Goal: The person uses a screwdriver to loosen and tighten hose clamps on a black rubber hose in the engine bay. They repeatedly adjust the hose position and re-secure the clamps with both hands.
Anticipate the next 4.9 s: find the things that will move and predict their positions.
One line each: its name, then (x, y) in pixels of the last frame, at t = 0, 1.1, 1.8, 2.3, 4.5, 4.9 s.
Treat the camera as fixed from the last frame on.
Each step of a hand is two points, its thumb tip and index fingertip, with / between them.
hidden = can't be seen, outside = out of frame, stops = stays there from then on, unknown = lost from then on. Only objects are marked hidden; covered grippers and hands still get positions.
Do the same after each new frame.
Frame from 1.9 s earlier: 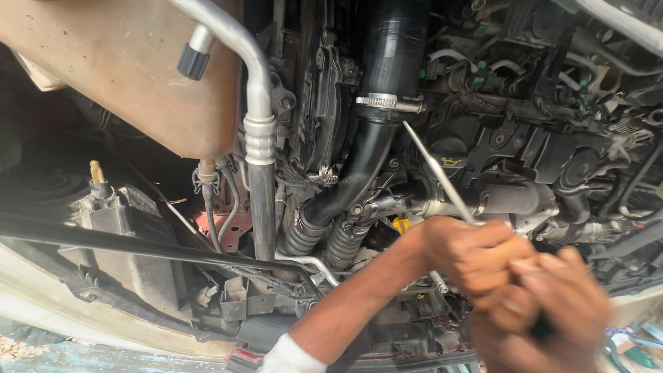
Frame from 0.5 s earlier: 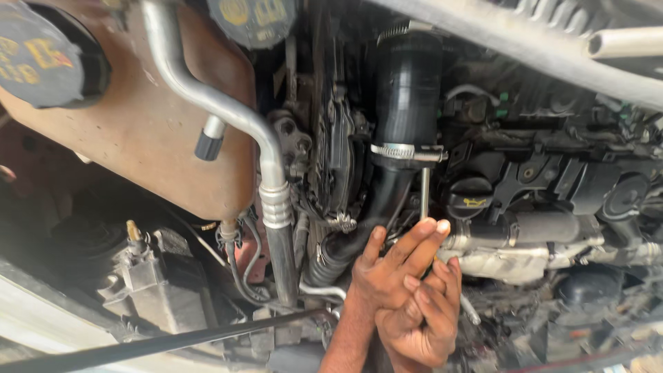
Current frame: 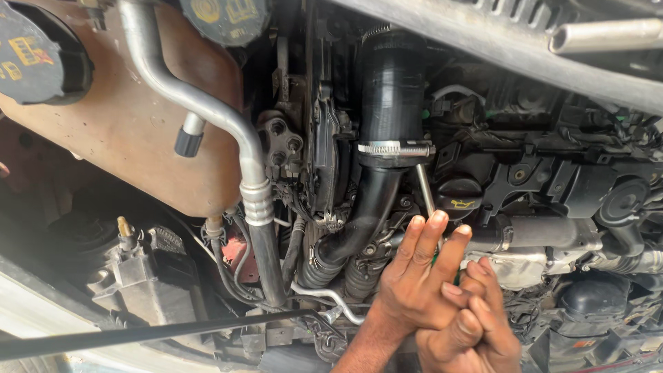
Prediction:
green-handled screwdriver: (433, 223) (503, 185) (536, 96) hidden (203, 102) (220, 140)
black rubber hose with metal clamps: (394, 98) (397, 86) (387, 74) (367, 43) hidden hidden
left hand: (471, 261)/(459, 251) (642, 206)/(610, 200) (385, 191)/(330, 173) (411, 57)/(343, 18) (371, 93)/(341, 67) (405, 83)/(360, 75)
right hand: (444, 308)/(464, 294) outside/(638, 215) outside unknown

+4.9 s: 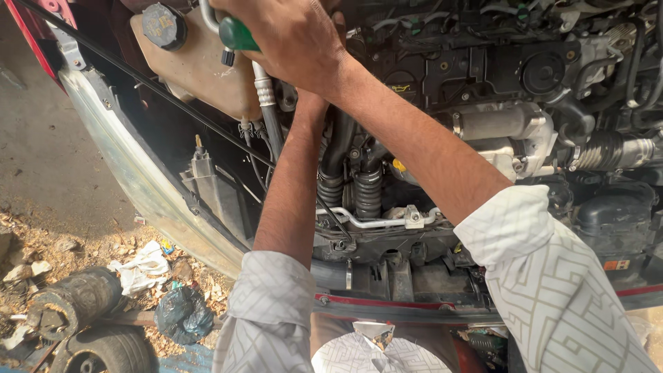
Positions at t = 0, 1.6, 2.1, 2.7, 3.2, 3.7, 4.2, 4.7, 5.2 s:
green-handled screwdriver: (236, 34) hidden (486, 69) (478, 60) (475, 64) (471, 69) (476, 67) (503, 77) hidden
curved black intake pipe: (340, 143) (340, 143) (351, 103) (350, 108) (348, 112) (346, 116) (343, 118) (344, 123) (351, 120)
left hand: (351, 16)/(328, 24) (345, 57)/(327, 54) (373, 99)/(333, 103) (360, 115)/(341, 121) (360, 117)/(341, 111) (361, 119)/(348, 96) (351, 105)/(331, 108) (317, 140)/(320, 145) (352, 122)/(343, 161)

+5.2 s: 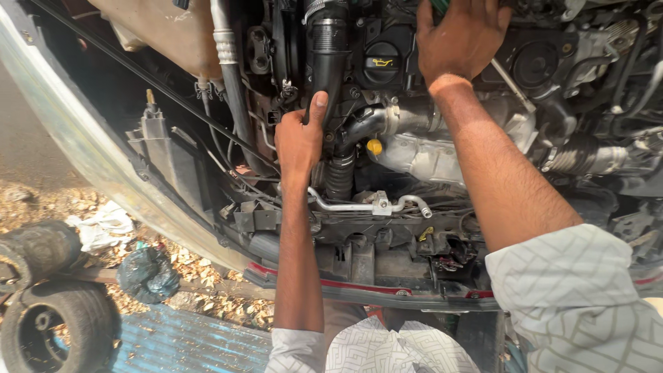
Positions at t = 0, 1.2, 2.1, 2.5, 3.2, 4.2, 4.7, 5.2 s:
green-handled screwdriver: hidden (479, 46) (478, 55) (472, 54) (462, 75) stops
green T-handle socket wrench: outside outside outside outside outside outside outside (480, 209)
black rubber hose with metal clamps: (326, 5) outside outside outside outside outside outside outside
left hand: (324, 96)/(313, 137) outside outside outside outside outside outside outside

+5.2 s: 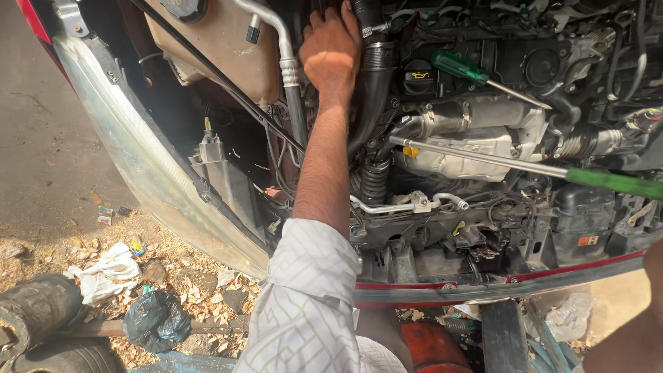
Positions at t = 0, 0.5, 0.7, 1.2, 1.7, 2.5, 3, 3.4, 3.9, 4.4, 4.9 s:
green T-handle socket wrench: (554, 171) (517, 143) outside outside outside outside stops
black rubber hose with metal clamps: (370, 15) (368, 5) (367, 7) (364, 11) (365, 25) (362, 26) (367, 29) (371, 29) (366, 33) (370, 30) (369, 36)
left hand: (345, 4)/(335, 22) (346, 3)/(334, 22) (344, 5)/(333, 25) (339, 10)/(332, 29) (338, 18)/(332, 32) (339, 22)/(321, 9) (339, 24)/(329, 23) (346, 30)/(319, 24) (345, 26)/(321, 20) (346, 25)/(317, 16) (339, 30)/(319, 28)
right hand: (595, 184)/(621, 192) (633, 132)/(640, 152) outside outside outside (340, 19)/outside (348, 28)/(381, 13) (350, 25)/(387, 4) (348, 23)/outside (354, 27)/(388, 27) (449, 74)/(469, 69)

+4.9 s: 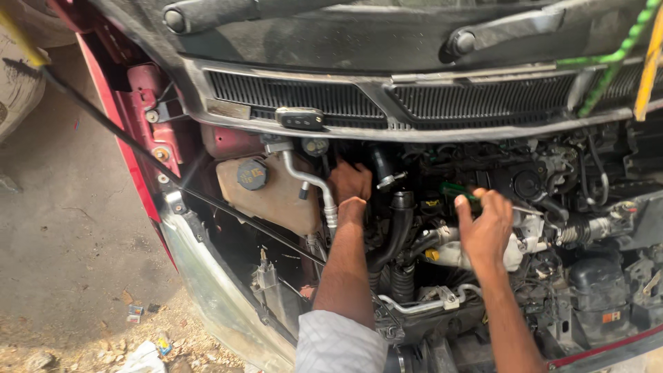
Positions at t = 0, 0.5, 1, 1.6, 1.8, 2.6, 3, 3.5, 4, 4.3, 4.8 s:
black rubber hose with metal clamps: (382, 165) (380, 161) (366, 158) (366, 162) (367, 161) (375, 161) (371, 162) (366, 160) (359, 153) (371, 159) (374, 161)
left hand: (358, 164)/(341, 161) (364, 139)/(337, 134) (368, 128)/(341, 131) (362, 133)/(359, 125) (366, 129)/(363, 119) (381, 141)/(348, 139) (382, 150)/(364, 139) (384, 142)/(375, 131) (357, 138)/(363, 129) (391, 124)/(360, 121) (388, 121)/(385, 119)
right hand: (454, 198)/(470, 192) (448, 174)/(451, 166) (445, 172)/(449, 165) (424, 150)/(432, 149) (426, 146)/(433, 147) (424, 148)/(430, 145) (427, 147)/(434, 144) (432, 146)/(438, 145) (437, 146)/(441, 146) (431, 146)/(437, 140) (432, 146)/(436, 141)

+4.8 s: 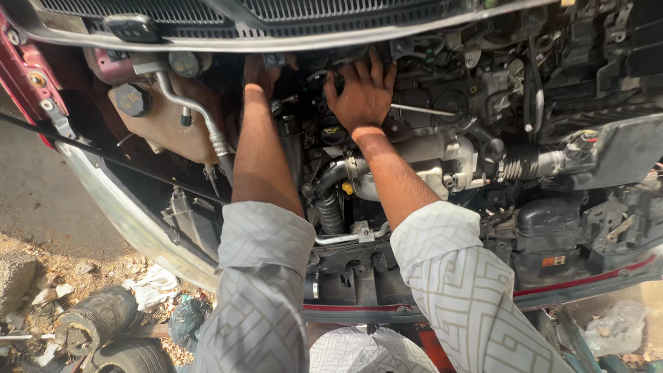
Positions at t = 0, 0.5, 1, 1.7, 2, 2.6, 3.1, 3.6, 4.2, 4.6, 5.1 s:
green-handled screwdriver: (393, 106) (393, 106) (393, 106) (393, 106) (393, 106) (393, 106) (390, 103) (380, 87) (230, 58) (237, 50) (245, 80)
black rubber hose with metal clamps: (282, 83) (278, 80) (289, 82) (295, 78) (294, 79) (294, 80) (273, 80) stops
left hand: (293, 31)/(295, 30) (287, 55)/(281, 48) (301, 41)/(269, 66) (283, 32)/(277, 62) (267, 45)/(273, 55) (270, 50)/(269, 56) (278, 90)/(258, 91) (284, 85)/(273, 93) (290, 83)/(269, 87) (294, 82)/(276, 86) (294, 83)/(276, 87)
right hand: (320, 58)/(336, 53) (317, 57)/(334, 53) (326, 62)/(338, 62) (347, 64)/(353, 68) (351, 66)/(358, 69) (356, 68)/(363, 70) (353, 65)/(362, 69) (354, 62)/(364, 68) (246, 47)/(257, 30) (250, 42)/(262, 22) (251, 86)/(269, 65)

